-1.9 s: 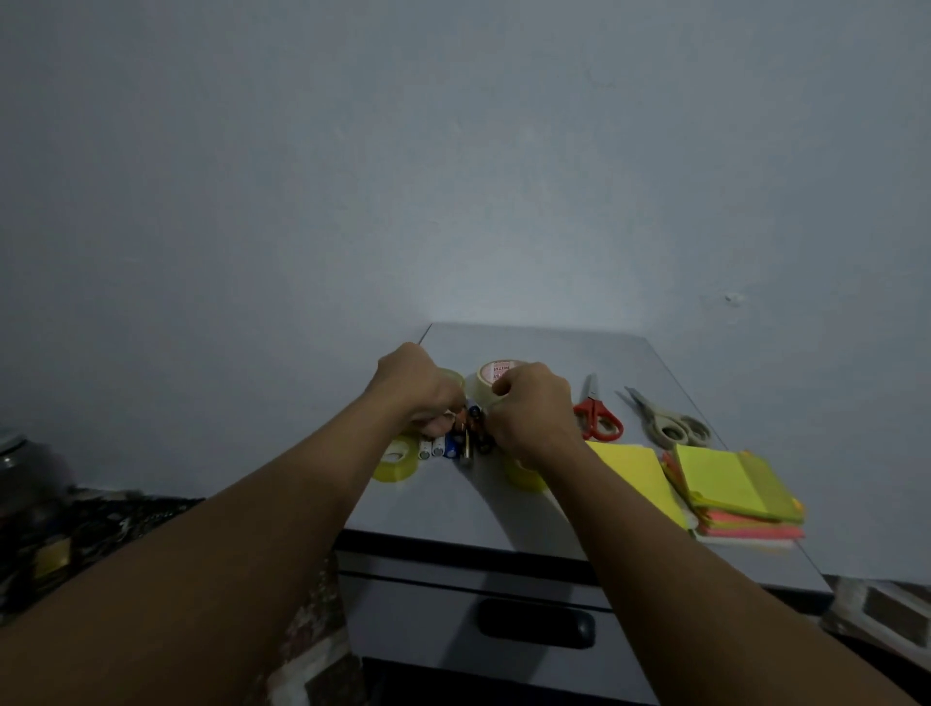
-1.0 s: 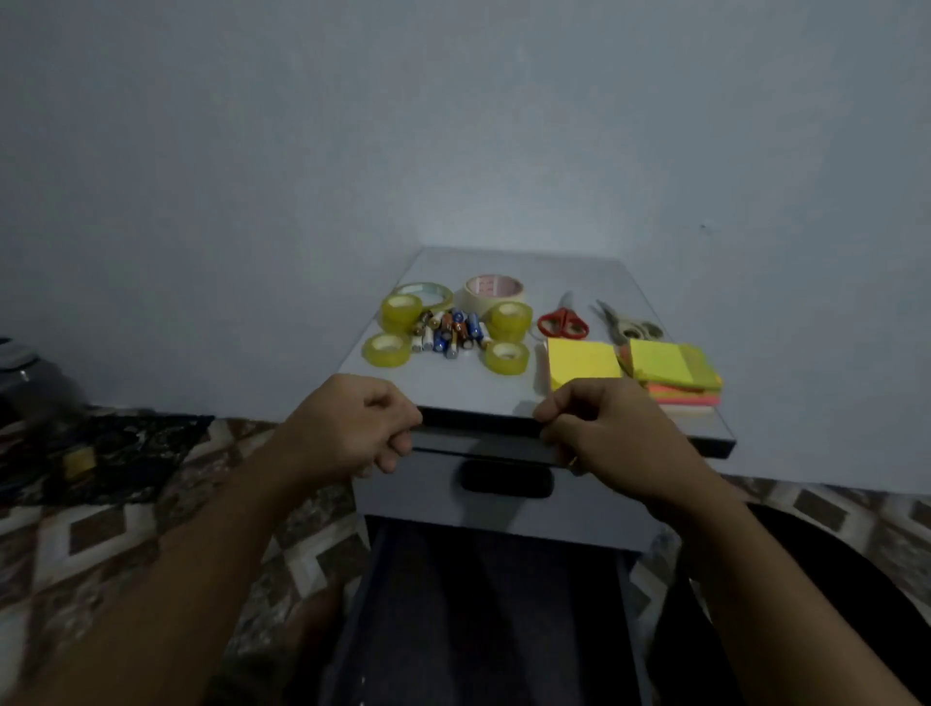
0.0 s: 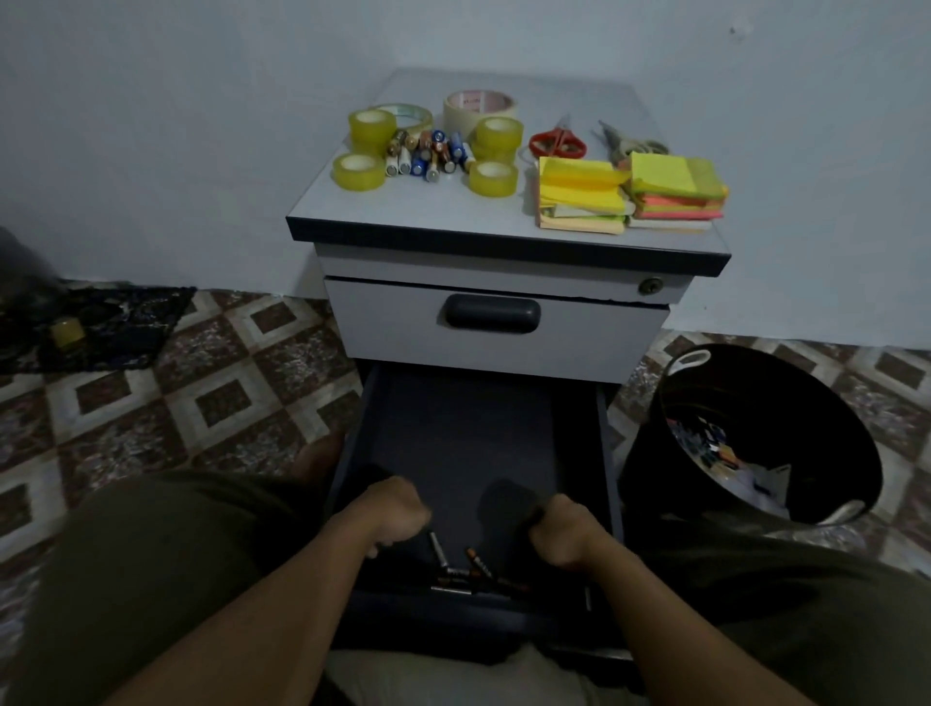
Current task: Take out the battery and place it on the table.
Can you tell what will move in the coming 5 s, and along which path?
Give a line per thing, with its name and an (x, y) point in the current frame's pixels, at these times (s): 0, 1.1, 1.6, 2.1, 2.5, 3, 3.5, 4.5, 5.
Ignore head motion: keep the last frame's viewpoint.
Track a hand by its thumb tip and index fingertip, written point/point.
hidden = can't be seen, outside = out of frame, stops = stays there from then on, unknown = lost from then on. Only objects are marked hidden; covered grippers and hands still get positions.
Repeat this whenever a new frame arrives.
bunch of batteries with orange tips: (454, 581) (459, 568) (456, 574) (456, 574) (458, 577) (458, 558) (466, 537) (460, 519) (458, 521)
bunch of batteries with a blue one: (483, 568) (493, 549) (496, 557) (496, 557) (499, 557) (504, 544) (501, 534) (500, 515) (492, 524)
left hand: (425, 517)/(418, 520) (455, 567)/(469, 503) (449, 522)/(459, 490) (445, 534)/(457, 507) (453, 585)/(470, 495) (454, 580)/(469, 501) (466, 558)/(476, 505) (468, 537)/(463, 512) (460, 537)/(448, 521)
right hand: (540, 526)/(536, 528) (497, 557)/(498, 523) (545, 523)/(543, 542) (541, 527)/(542, 540) (517, 578)/(518, 522) (509, 542)/(531, 497) (487, 569)/(495, 487) (495, 532)/(497, 509) (499, 531)/(502, 523)

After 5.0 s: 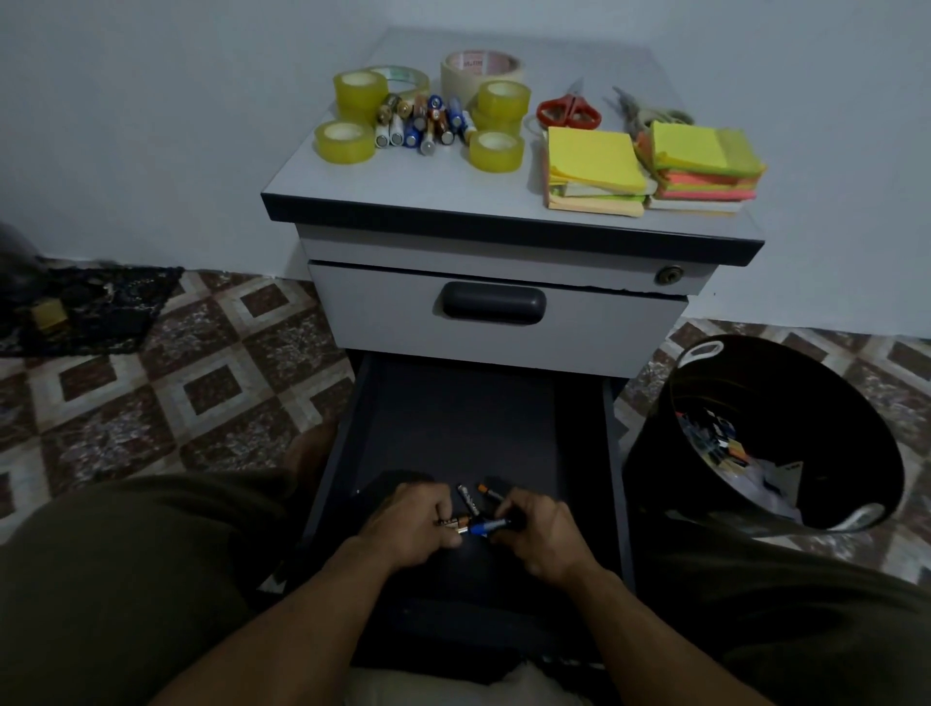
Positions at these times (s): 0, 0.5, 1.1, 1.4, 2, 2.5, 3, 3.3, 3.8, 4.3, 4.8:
bunch of batteries with orange tips: (454, 523) (452, 527) (440, 394) (397, 190) (412, 61) (411, 88) (404, 86) (404, 86) hidden hidden hidden
bunch of batteries with a blue one: (490, 525) (498, 507) (518, 396) (520, 185) (454, 72) (439, 101) stops
left hand: (456, 539)/(444, 522) (450, 532)/(446, 528) (442, 408)/(431, 405) (397, 221)/(380, 223) (417, 62)/(394, 70) (400, 82)/(396, 87) (386, 56)/(385, 60) (378, 31)/(389, 38) (429, 323)/(431, 338) (451, 568)/(447, 513) (465, 595)/(459, 551)
right hand: (498, 533)/(500, 526) (499, 519)/(500, 517) (517, 422)/(513, 416) (521, 196)/(524, 211) (451, 55)/(483, 75) (444, 88)/(468, 95) (485, 80)/(478, 78) (503, 37)/(498, 37) (508, 335)/(503, 332) (501, 533)/(502, 495) (470, 522)/(487, 484)

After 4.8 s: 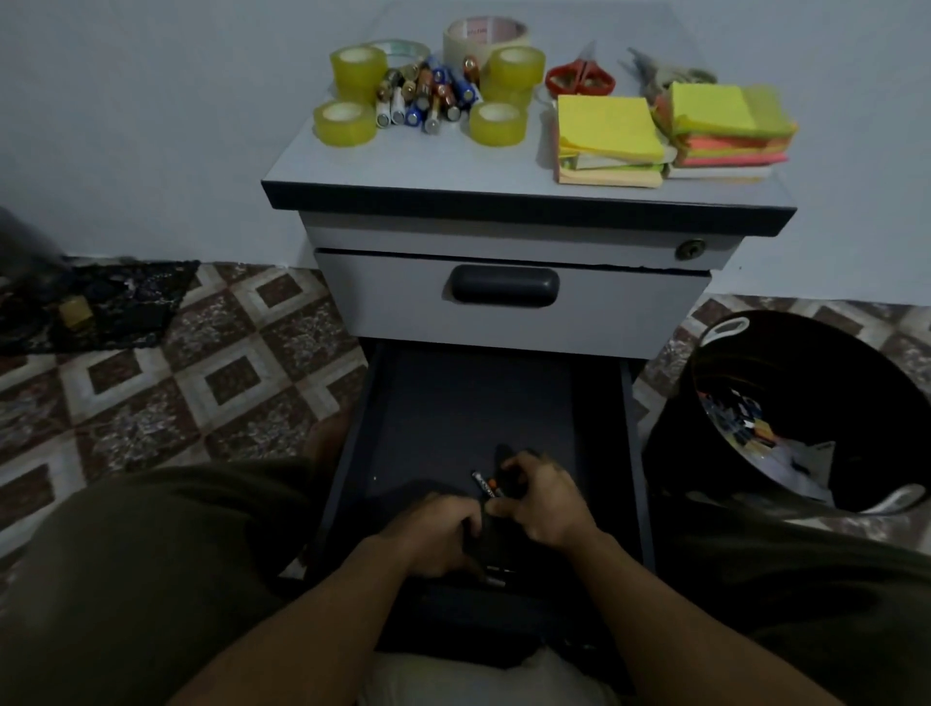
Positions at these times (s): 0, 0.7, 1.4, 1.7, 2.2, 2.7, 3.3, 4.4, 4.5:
bunch of black and silver batteries: (493, 574) (494, 522) (466, 500) (464, 496) (471, 478) (449, 385) (378, 6) (394, 81) (394, 77)
pair of black and copper batteries: (487, 485) (509, 470) (520, 471) (518, 472) (510, 460) (521, 407) outside (460, 52) (457, 51)
left hand: (483, 579)/(477, 536) (499, 531)/(501, 519) (477, 514)/(452, 493) (471, 513)/(454, 500) (469, 491)/(461, 494) (455, 393)/(443, 402) (400, 9)/(369, 45) (415, 66)/(383, 64) (407, 55)/(381, 64)
right hand: (486, 507)/(503, 469) (515, 474)/(522, 465) (525, 481)/(524, 467) (524, 484)/(520, 475) (514, 468)/(521, 465) (525, 426)/(540, 427) (494, 15)/(509, 13) (472, 43)/(479, 36) (473, 40)/(480, 36)

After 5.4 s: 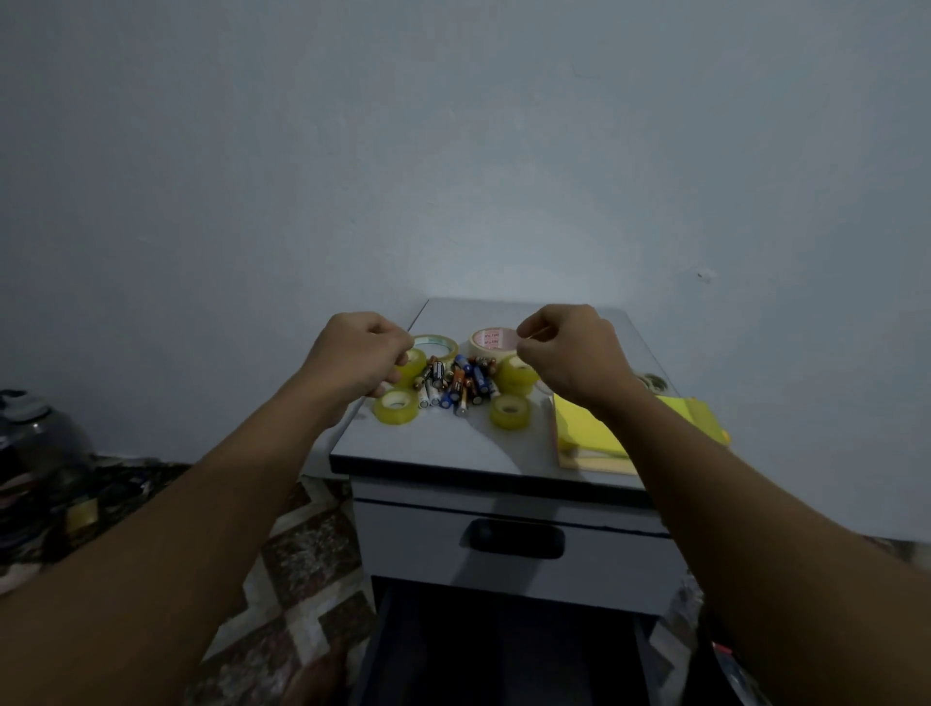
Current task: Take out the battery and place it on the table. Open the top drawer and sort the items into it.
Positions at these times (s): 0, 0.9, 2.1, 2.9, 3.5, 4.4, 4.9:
grey drawer with dark interior: (509, 651) (509, 651) (512, 645) (505, 617) (504, 621) hidden hidden
grey drawer with cardboard dividers: (516, 553) (516, 553) (516, 553) (517, 548) (517, 552) (514, 593) (511, 643)
left hand: (405, 337)/(411, 346) outside (463, 617)/(453, 602) (491, 601)/(434, 531) (428, 593)/(405, 542) (339, 549)/(333, 529) (376, 551)/(362, 545)
right hand: (524, 341)/(520, 335) outside (560, 658)/(568, 630) (532, 561)/(552, 529) (530, 572)/(545, 536) (714, 608)/(716, 607) (661, 605)/(676, 609)

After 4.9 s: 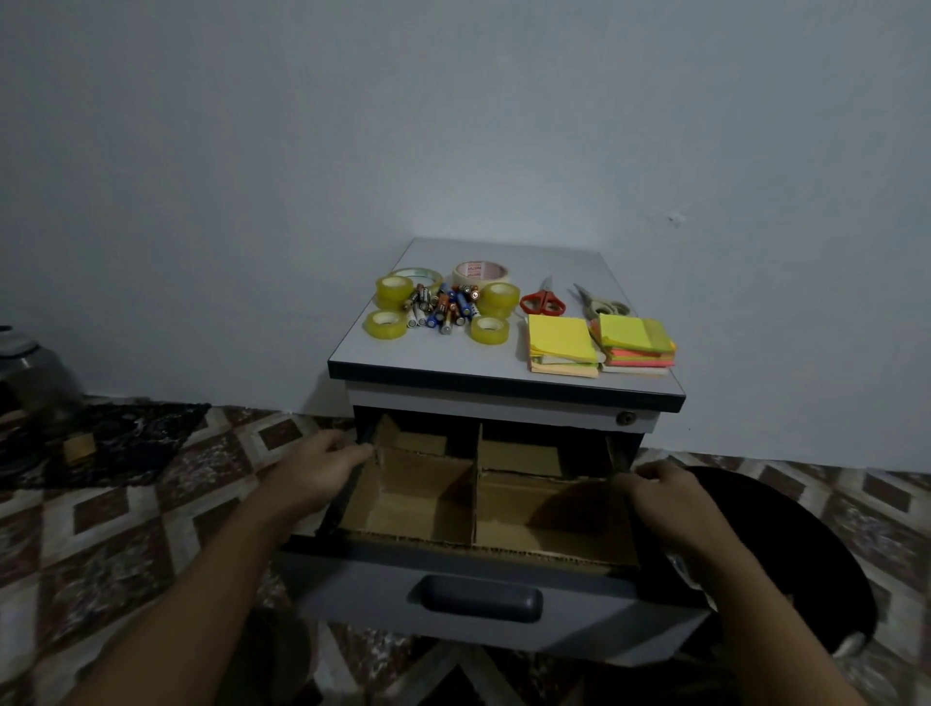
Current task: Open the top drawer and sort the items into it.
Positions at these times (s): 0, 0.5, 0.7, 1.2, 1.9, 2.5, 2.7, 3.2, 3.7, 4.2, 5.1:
grey drawer with cardboard dividers: (487, 534) (488, 556) (486, 563) (490, 567) (495, 517) stops
small yellow tape roll: (394, 285) (394, 285) (394, 285) (394, 285) (394, 285) (396, 285) (397, 286) (391, 263) (438, 307) (543, 466) (566, 480)
small yellow tape roll: (500, 293) (500, 293) (500, 293) (500, 293) (500, 293) (496, 290) (496, 292) (506, 273) (561, 317) (620, 376) (635, 382)
left hand: (372, 441)/(359, 441) (383, 476)/(347, 424) (379, 505)/(356, 437) (381, 530)/(364, 446) (374, 355)/(360, 335) (401, 291)/(389, 256) (405, 295)/(400, 263) (399, 272)/(390, 238) (452, 318)/(443, 283) (556, 480)/(548, 440) (569, 477)/(561, 437)
right hand: (609, 476)/(622, 482) (616, 511)/(643, 484) (622, 526)/(648, 495) (630, 541)/(645, 507) (562, 368)/(562, 352) (490, 288)/(496, 264) (494, 297)/(495, 271) (502, 282)/(507, 253) (555, 327)/(555, 289) (608, 377)/(616, 346) (628, 386)/(632, 350)

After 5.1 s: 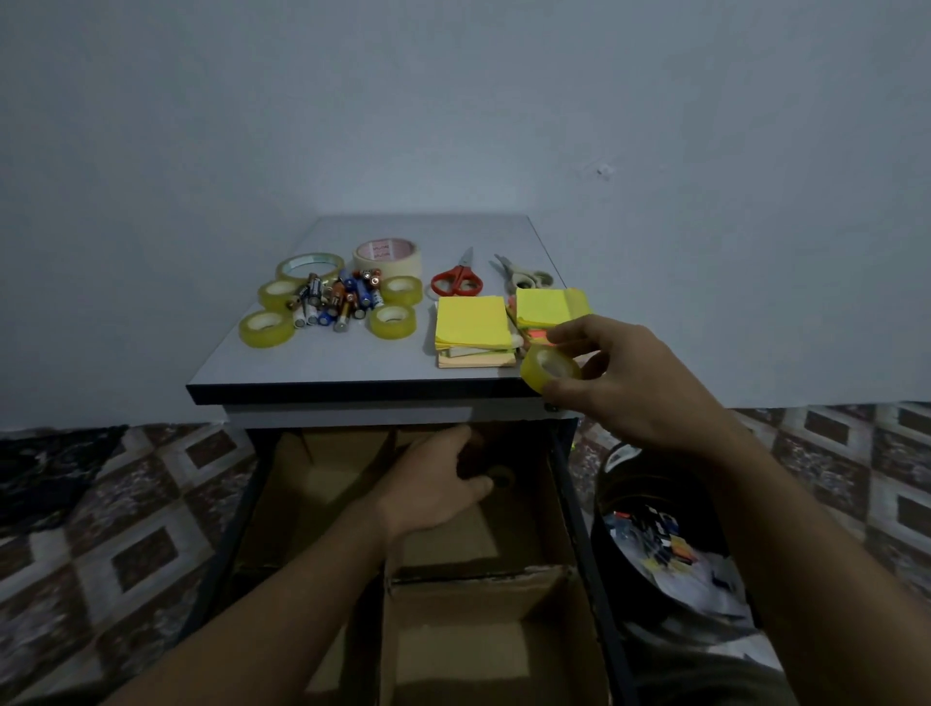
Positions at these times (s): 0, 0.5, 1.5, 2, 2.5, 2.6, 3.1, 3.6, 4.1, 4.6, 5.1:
bunch of black and silver batteries: (313, 288) (313, 288) (313, 288) (313, 288) (313, 288) (313, 287) (317, 289) (319, 291) (313, 291) (311, 293) (297, 274)
pair of black and copper batteries: (371, 278) (371, 278) (371, 278) (371, 278) (371, 278) (364, 276) (366, 282) (367, 283) (374, 279) (372, 280) (372, 259)
small yellow tape roll: (550, 370) (465, 462) (439, 478) stops
left hand: (495, 480)/(486, 434) (288, 464)/(289, 437) (297, 493)/(302, 468) (258, 328)/(257, 310) (311, 302)/(320, 258) (316, 307)/(325, 260) (322, 312)/(328, 282) (321, 306)/(328, 282) (315, 304)/(320, 284) (312, 308)/(318, 285) (303, 287)/(304, 267)
right hand: (538, 378)/(545, 333) (458, 473)/(456, 427) (429, 495)/(429, 464) (395, 371)/(387, 357) (365, 285)/(356, 247) (358, 295)/(351, 258) (350, 304)/(357, 284) (364, 291)/(363, 285) (367, 281)/(363, 272) (373, 275)/(365, 269) (371, 259)/(373, 251)

